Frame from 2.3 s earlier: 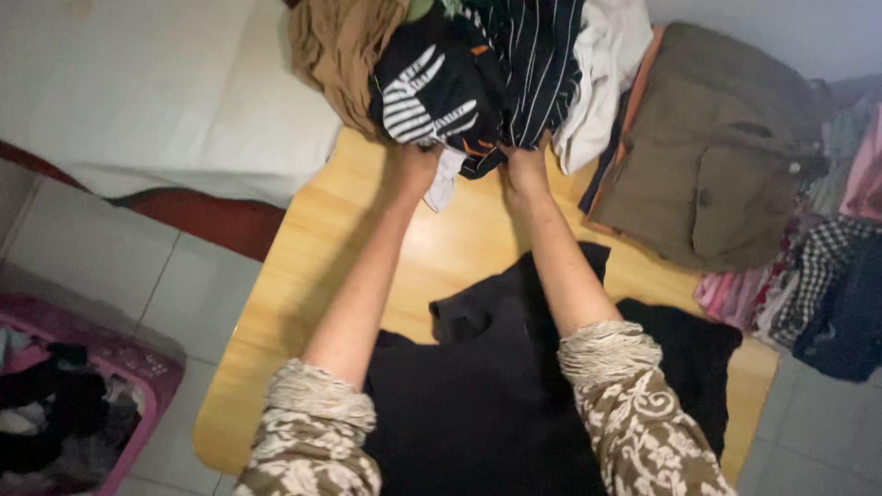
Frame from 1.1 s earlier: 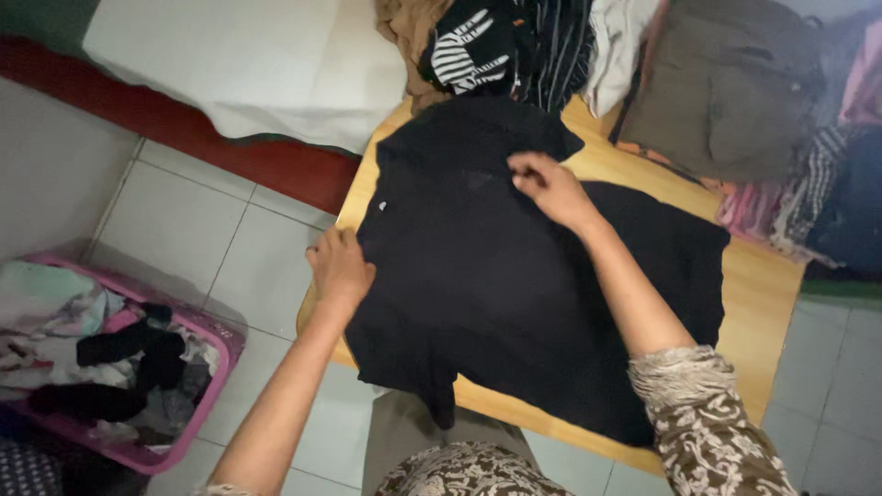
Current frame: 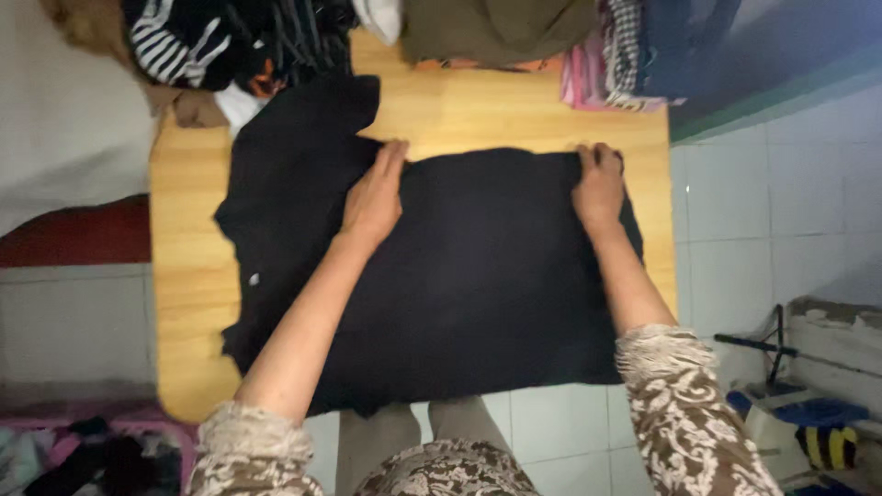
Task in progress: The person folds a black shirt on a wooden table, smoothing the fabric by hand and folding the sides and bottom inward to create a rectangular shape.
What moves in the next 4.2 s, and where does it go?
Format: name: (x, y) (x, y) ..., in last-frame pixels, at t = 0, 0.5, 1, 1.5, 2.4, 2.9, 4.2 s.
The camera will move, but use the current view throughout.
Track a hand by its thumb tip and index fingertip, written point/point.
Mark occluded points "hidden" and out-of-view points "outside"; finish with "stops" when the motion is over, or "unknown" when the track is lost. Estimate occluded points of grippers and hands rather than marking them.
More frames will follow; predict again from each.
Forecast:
black shirt: (420, 269) (421, 273) (411, 260) (421, 251) (404, 259) (407, 246) (416, 246)
left hand: (388, 185)/(405, 153) (369, 146)/(368, 135) (380, 153)/(379, 135) (370, 110)/(362, 98) (405, 246)/(400, 216) (419, 147)/(414, 132) (443, 163)/(438, 128)
right hand: (590, 171)/(581, 145) (629, 247)/(629, 241) (595, 216)/(611, 225) (694, 133)/(706, 130) (592, 232)/(605, 220) (642, 126)/(646, 121) (532, 121)/(537, 95)

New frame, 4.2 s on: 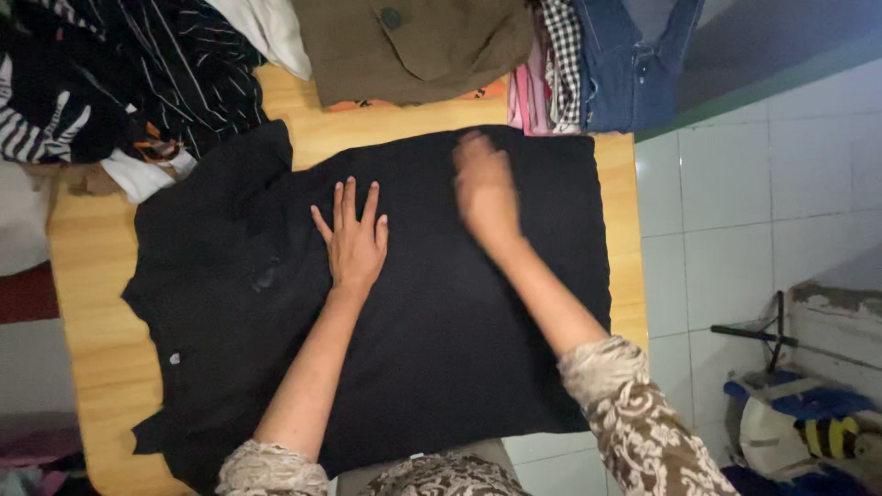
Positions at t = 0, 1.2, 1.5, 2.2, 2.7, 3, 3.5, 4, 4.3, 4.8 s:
black shirt: (372, 296) (351, 290) (375, 276) (375, 264) (375, 253) (379, 270) (352, 280) (361, 270) (372, 263) (368, 268)
left hand: (384, 218)/(374, 183) (137, 237)/(115, 234) (231, 226)/(231, 205) (185, 223)/(163, 188) (162, 260)/(153, 257) (166, 223)/(165, 229) (201, 289)/(180, 278) (220, 356)/(205, 357) (197, 308)/(188, 304) (162, 325)/(141, 313)
right hand: (472, 170)/(474, 142) (173, 64)/outside (311, 115)/(298, 107) (373, 155)/(371, 137) (221, 326)/(202, 304) (276, 211)/(287, 171) (285, 254)/(282, 227) (274, 275)/(268, 247) (270, 276)/(262, 252) (319, 245)/(315, 216)

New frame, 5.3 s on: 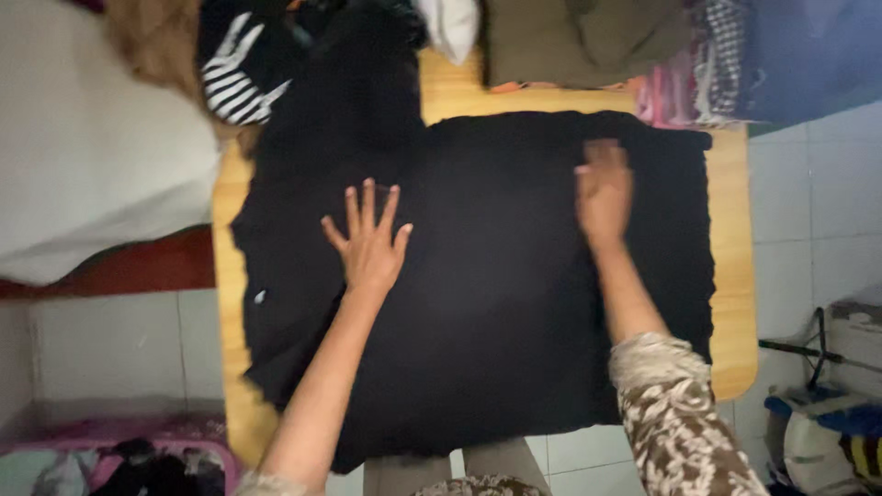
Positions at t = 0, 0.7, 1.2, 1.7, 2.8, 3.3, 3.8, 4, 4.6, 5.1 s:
black shirt: (455, 269) (438, 239) (451, 224) (447, 233) (439, 233) (466, 226) (456, 230) (470, 227) (478, 246) (465, 242)
left hand: (406, 229)/(392, 189) (482, 186)/(475, 151) (559, 186)/(560, 151) (511, 163)/(504, 130) (547, 98)/(541, 78) (570, 119)/(574, 77) (595, 151)/(610, 116) (612, 149)/(629, 109) (530, 204)/(531, 171) (497, 252)/(490, 220)
right hand: (580, 166)/(592, 142) (725, 187)/(729, 173) (652, 189)/(653, 184) (668, 154)/(679, 149) (678, 142)/(692, 124) (704, 141)/(718, 127) (719, 115)/(716, 115) (710, 129)/(734, 109) (657, 194)/(681, 165) (691, 254)/(712, 237)

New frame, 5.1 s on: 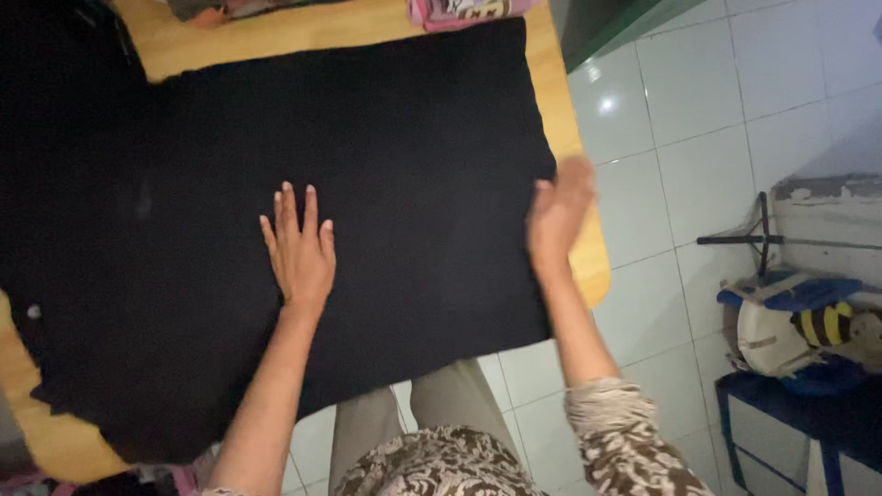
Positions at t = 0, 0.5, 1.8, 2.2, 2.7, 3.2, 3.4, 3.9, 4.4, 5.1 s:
black shirt: (269, 220) (298, 183) (293, 228) (285, 228) (281, 222) (293, 223) (279, 217) stops
left hand: (328, 221)/(309, 187) (344, 214)/(326, 182) (440, 183)/(438, 166) (409, 169)/(398, 133) (414, 156)/(402, 120) (396, 129)/(383, 89) (395, 135)/(385, 95) (417, 149)/(411, 112) (419, 153)/(413, 116) (436, 92)/(440, 45)
right hand: (538, 181)/(560, 156) (551, 191)/(575, 168) (540, 144)/(556, 143) (533, 91)/(546, 88) (520, 58)/(533, 63) (556, 57)/(572, 30) (469, 136)/(502, 113) (509, 114)/(514, 125) (573, 94)/(571, 88) (554, 36)/(553, 32)

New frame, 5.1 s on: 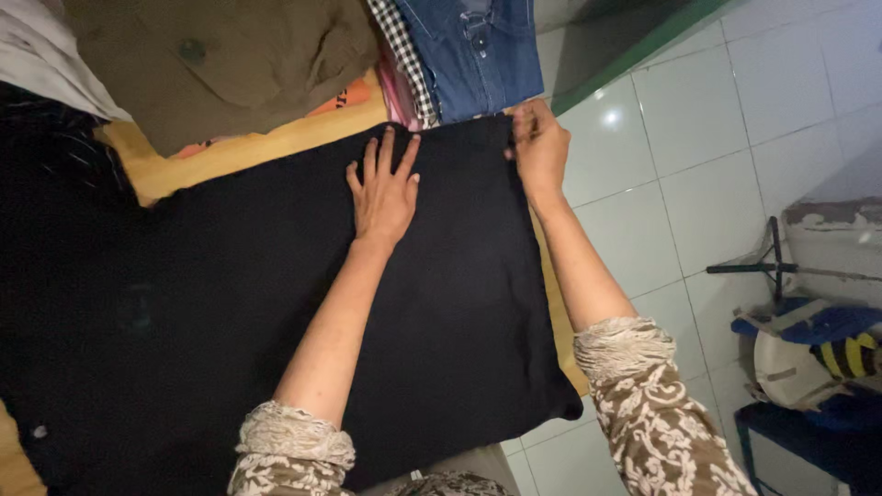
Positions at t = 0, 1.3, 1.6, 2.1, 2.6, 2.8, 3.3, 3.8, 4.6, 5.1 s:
black shirt: (269, 317) (287, 293) (278, 290) (284, 295) (288, 293) (303, 277) (286, 302) (250, 315) (241, 308) (229, 311)
left hand: (415, 179)/(415, 137) (456, 330)/(458, 297) (454, 325)/(458, 293) (453, 337)/(457, 301) (450, 357)/(454, 324) (445, 359)/(448, 326) (329, 387)/(314, 358) (158, 470)/(116, 472) (105, 432)/(83, 430) (113, 440)/(65, 442)
right hand: (524, 120)/(522, 117) (567, 316)/(572, 313) (537, 335)/(554, 330) (541, 354)/(551, 349) (592, 322)/(586, 320) (593, 318)/(587, 319) (431, 347)/(430, 325) (282, 376)/(271, 349) (264, 335)/(267, 301) (217, 447)/(197, 414)

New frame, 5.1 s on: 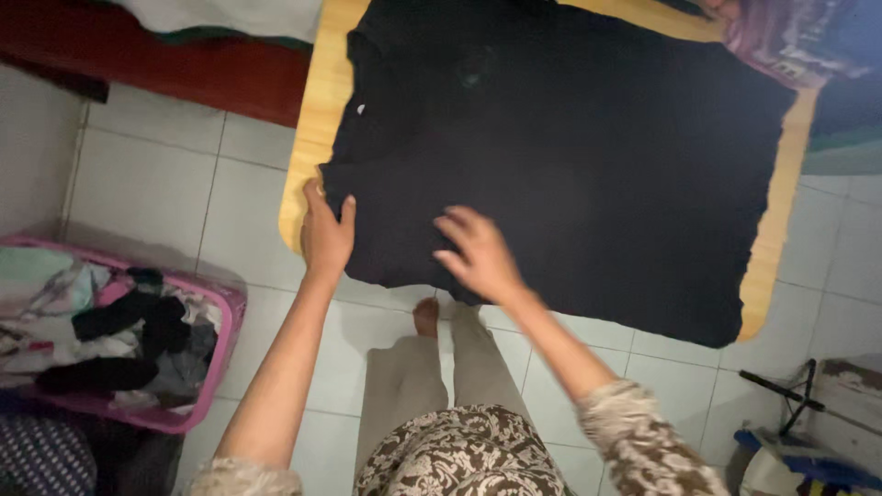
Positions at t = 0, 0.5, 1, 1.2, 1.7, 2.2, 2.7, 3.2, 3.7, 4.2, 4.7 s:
black shirt: (537, 152) (545, 138) (568, 131) (569, 142) (528, 96) (512, 116) (482, 149) (508, 158) (536, 171) (553, 171) (558, 195)
left hand: (349, 201)/(317, 177) (362, 196)/(364, 153) (402, 114)/(406, 110) (420, 118)/(429, 115) outside (403, 206)/(375, 203) (326, 194)/(321, 196) (455, 272)/(457, 244) (458, 279)/(455, 256) (489, 256)/(496, 248) (492, 277)/(497, 266)
right hand: (439, 258)/(440, 221) (624, 245)/(634, 235) (613, 202)/(623, 198) (681, 174)/(689, 174) (718, 4)/outside (555, 229)/(560, 204) (571, 236)/(573, 194) (608, 244)/(617, 222) (755, 291)/(747, 270) (733, 310)/(727, 304) (649, 327)/(656, 322)

